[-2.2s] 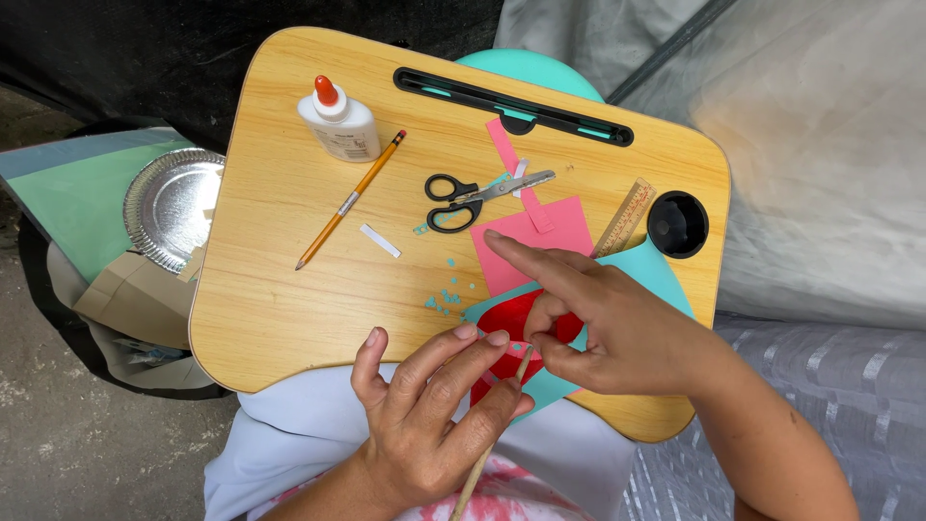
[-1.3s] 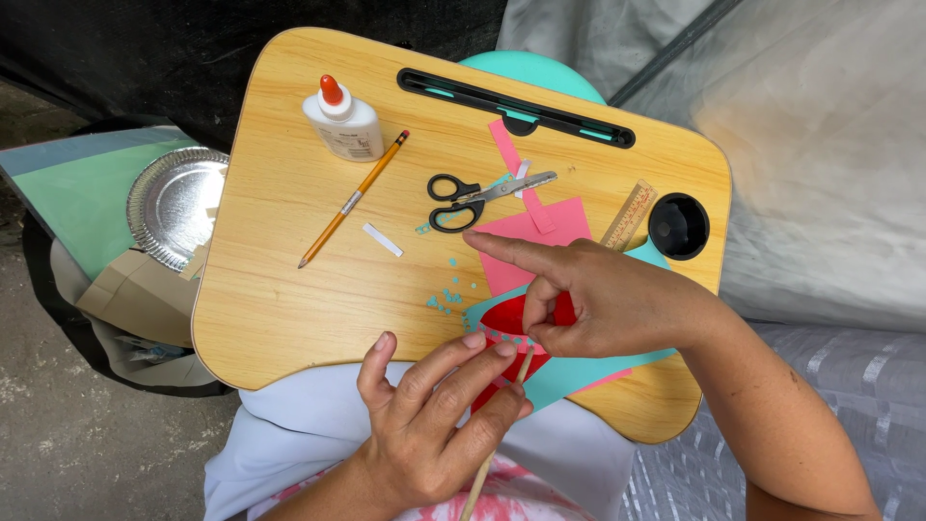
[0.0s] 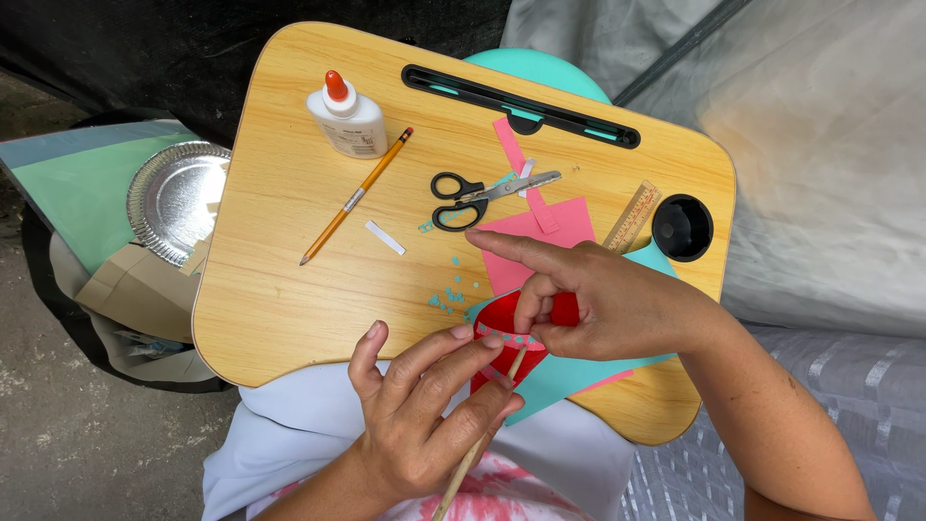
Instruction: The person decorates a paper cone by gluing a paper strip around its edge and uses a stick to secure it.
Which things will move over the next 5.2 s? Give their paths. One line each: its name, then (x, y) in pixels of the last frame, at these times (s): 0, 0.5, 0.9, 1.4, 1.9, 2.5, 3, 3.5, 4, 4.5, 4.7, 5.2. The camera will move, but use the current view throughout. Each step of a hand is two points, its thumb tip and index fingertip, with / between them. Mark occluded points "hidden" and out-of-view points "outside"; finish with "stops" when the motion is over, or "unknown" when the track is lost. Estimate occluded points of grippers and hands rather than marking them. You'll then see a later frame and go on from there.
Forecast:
red paper cone with pink trim: (509, 347) (510, 348) (506, 353) (504, 353) (508, 345) (609, 297) (582, 282) (586, 278) (569, 282) (537, 303) (542, 307) (542, 310)
thin wooden stick: (470, 454) (458, 457) (279, 314) (474, 279) (465, 295) (409, 196) (353, 246) (393, 257) (368, 248) (453, 395) (467, 399) (463, 401)
left hand: (520, 387)/(504, 385) (517, 388)/(503, 382) (403, 333)/(432, 334) (477, 355)/(488, 325) (484, 364)/(470, 360) (421, 268)/(464, 270) (431, 265)/(441, 265) (452, 272)/(455, 276) (433, 264)/(443, 266) (549, 337)/(539, 315) stops
right hand: (556, 334)/(477, 237) (532, 342)/(472, 245) (564, 332)/(482, 247) (566, 331)/(482, 253) (654, 338)/(638, 156) (575, 353)/(571, 275) (577, 321)/(556, 260) (558, 316)/(557, 262) (535, 326)/(537, 279) (506, 353)/(517, 309) (498, 353)/(520, 300) (497, 352)/(518, 303)

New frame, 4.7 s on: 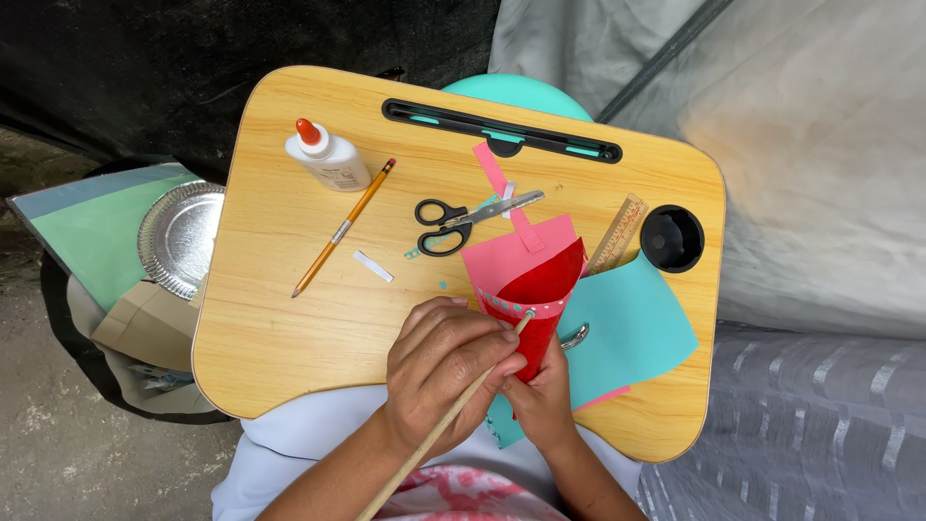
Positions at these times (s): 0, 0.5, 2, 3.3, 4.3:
red paper cone with pink trim: (532, 324) (532, 328) (523, 324) (542, 266) (519, 254)
thin wooden stick: (441, 424) (438, 427) (373, 407) (281, 290) (386, 289)
left hand: (524, 362)/(513, 346) (520, 358)/(512, 344) (509, 345)/(496, 330) (407, 268)/(415, 256) (439, 294)/(439, 295)
right hand: (490, 373)/(511, 318) (488, 371)/(509, 322) (485, 370)/(503, 326) (519, 298)/(514, 262) (494, 280)/(495, 264)

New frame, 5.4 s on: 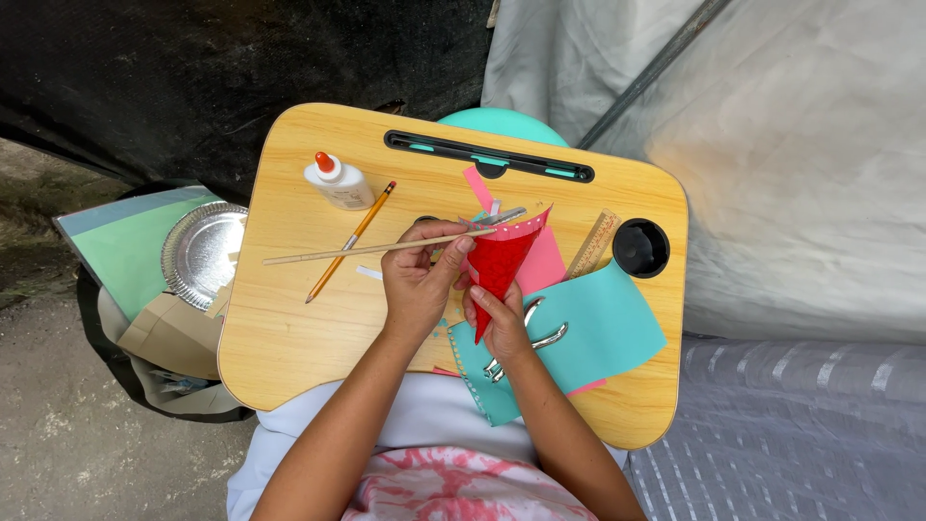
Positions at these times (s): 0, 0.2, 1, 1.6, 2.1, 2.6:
thin wooden stick: (383, 247) (359, 244) (351, 271) (326, 254) (399, 273) (402, 271)
left hand: (473, 239)/(467, 226) (451, 236)/(447, 228) (397, 246)/(396, 248) (385, 240)/(384, 233) (478, 250)/(471, 237) (480, 242)/(474, 231)

